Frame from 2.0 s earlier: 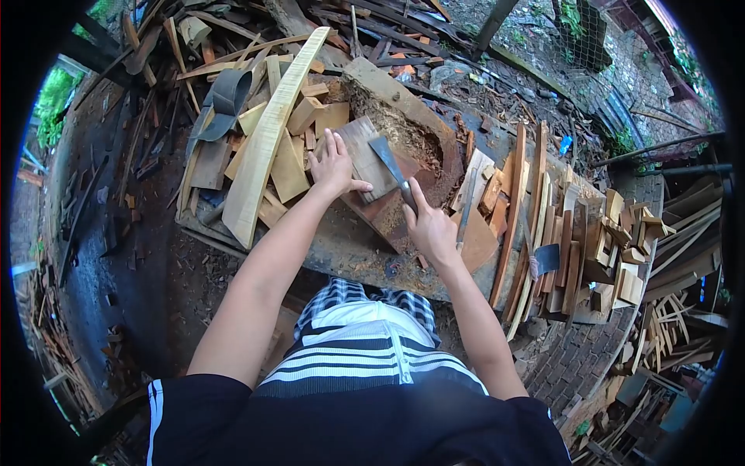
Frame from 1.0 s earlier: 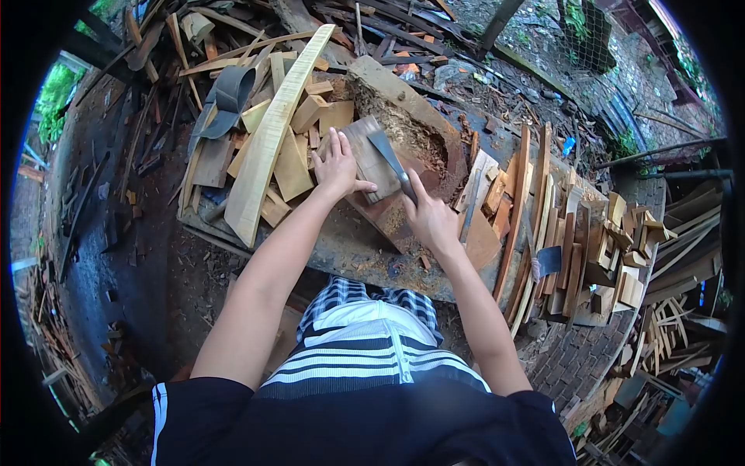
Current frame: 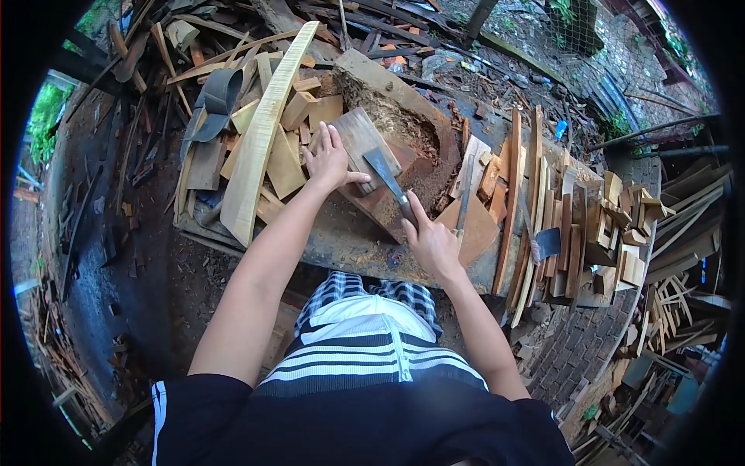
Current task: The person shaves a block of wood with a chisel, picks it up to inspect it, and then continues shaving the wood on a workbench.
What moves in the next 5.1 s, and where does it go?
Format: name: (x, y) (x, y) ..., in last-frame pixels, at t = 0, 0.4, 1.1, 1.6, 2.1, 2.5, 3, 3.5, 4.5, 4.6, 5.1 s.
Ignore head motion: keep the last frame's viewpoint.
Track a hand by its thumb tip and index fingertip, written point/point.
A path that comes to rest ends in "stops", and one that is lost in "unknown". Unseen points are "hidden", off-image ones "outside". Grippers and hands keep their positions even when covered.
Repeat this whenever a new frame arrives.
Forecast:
wide-blade chisel with dark handle: (395, 189) (394, 178) (445, 192) (407, 184) (400, 196) (398, 198) (391, 189) (400, 204) (399, 200) (394, 192) (391, 190)
grey-brown wood block: (362, 150) (365, 146) (369, 139) (380, 162) (383, 163) (383, 163) (383, 162) (382, 161) hidden hidden (380, 161)
right hand: (407, 224)/(414, 193) (404, 212)/(412, 183) (448, 223)/(458, 204) (420, 217)/(428, 189) (414, 232)/(419, 200) (413, 235)/(418, 201) (405, 224)/(409, 191) (415, 239)/(420, 206) (413, 230)/(415, 197) (409, 225)/(412, 192) (407, 223)/(408, 189)

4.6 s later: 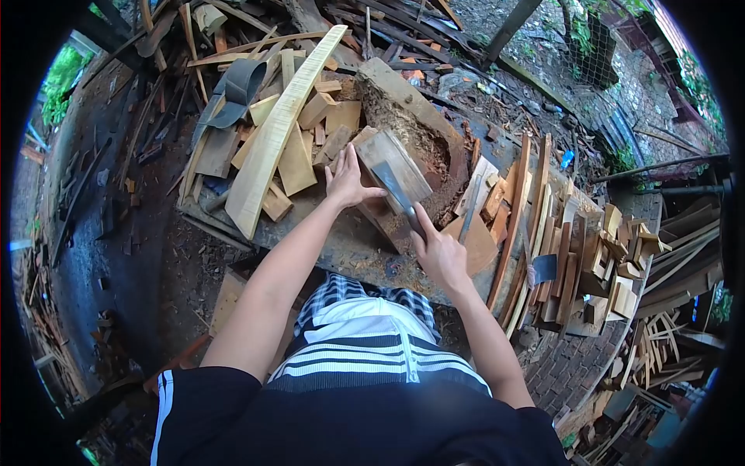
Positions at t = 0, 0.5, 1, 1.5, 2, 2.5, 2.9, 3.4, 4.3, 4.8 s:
wide-blade chisel with dark handle: (404, 202) (401, 199) (406, 206) (401, 194) (393, 182) (397, 191) (403, 206) (397, 187) (407, 190) (408, 183)
right hand: (414, 235)/(421, 204) (413, 233)/(418, 201) (416, 240)/(422, 208) (411, 227)/(417, 195) (402, 212)/(408, 182) (406, 221)/(412, 190) (410, 237)/(417, 206) (405, 218)/(412, 188) (412, 221)/(421, 191) (414, 215)/(421, 187)

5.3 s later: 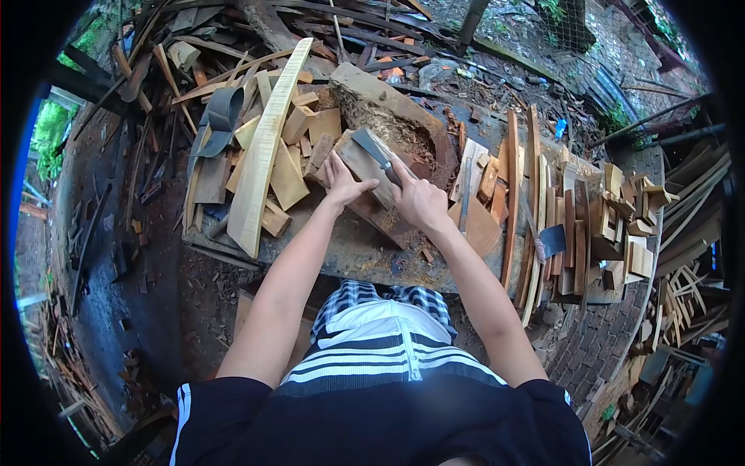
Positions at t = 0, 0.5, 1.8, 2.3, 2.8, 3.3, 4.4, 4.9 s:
wide-blade chisel with dark handle: (383, 161) (395, 176) (390, 180) (391, 179) (385, 176) (396, 193) (392, 179) (393, 190)
right hand: (394, 187)/(397, 157) (407, 206)/(411, 175) (402, 209)/(404, 180) (402, 207)/(405, 176) (397, 204)/(399, 174) (405, 221)/(409, 190) (402, 208)/(407, 179) (404, 221)/(406, 189)

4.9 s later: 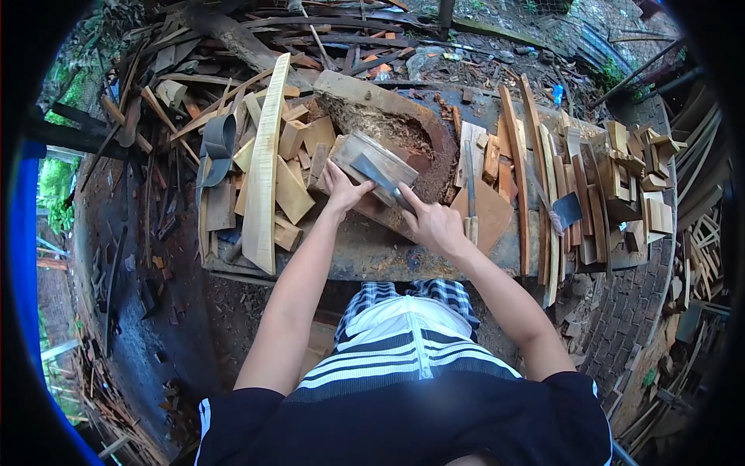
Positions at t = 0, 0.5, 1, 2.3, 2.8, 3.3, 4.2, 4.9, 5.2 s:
wide-blade chisel with dark handle: (390, 188) (388, 184) (391, 185) (380, 172) (430, 193) (428, 183) (428, 190) (419, 192) (414, 203)
right hand: (406, 216)/(403, 184) (406, 211)/(402, 179) (408, 212)/(405, 182) (392, 198)/(391, 168) (444, 221)/(445, 192) (442, 209)/(440, 181) (447, 211)/(440, 195) (436, 215)/(431, 198) (430, 227)/(426, 210)

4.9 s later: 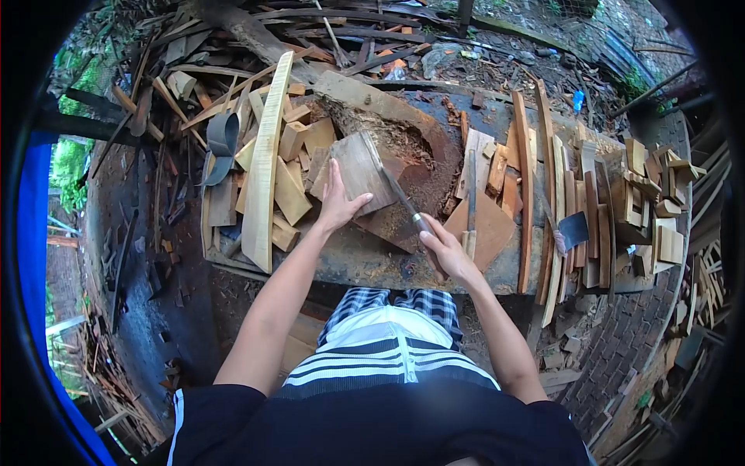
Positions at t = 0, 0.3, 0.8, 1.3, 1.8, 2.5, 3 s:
wide-blade chisel with dark handle: (410, 209) (403, 219) (390, 196) (393, 211) (387, 180) stops
right hand: (425, 234)/(422, 214) (416, 247)/(416, 226) (399, 224)/(403, 208) (403, 237)/(406, 218) (395, 207)/(398, 193) (393, 205)/(397, 193) (398, 203)/(402, 186)

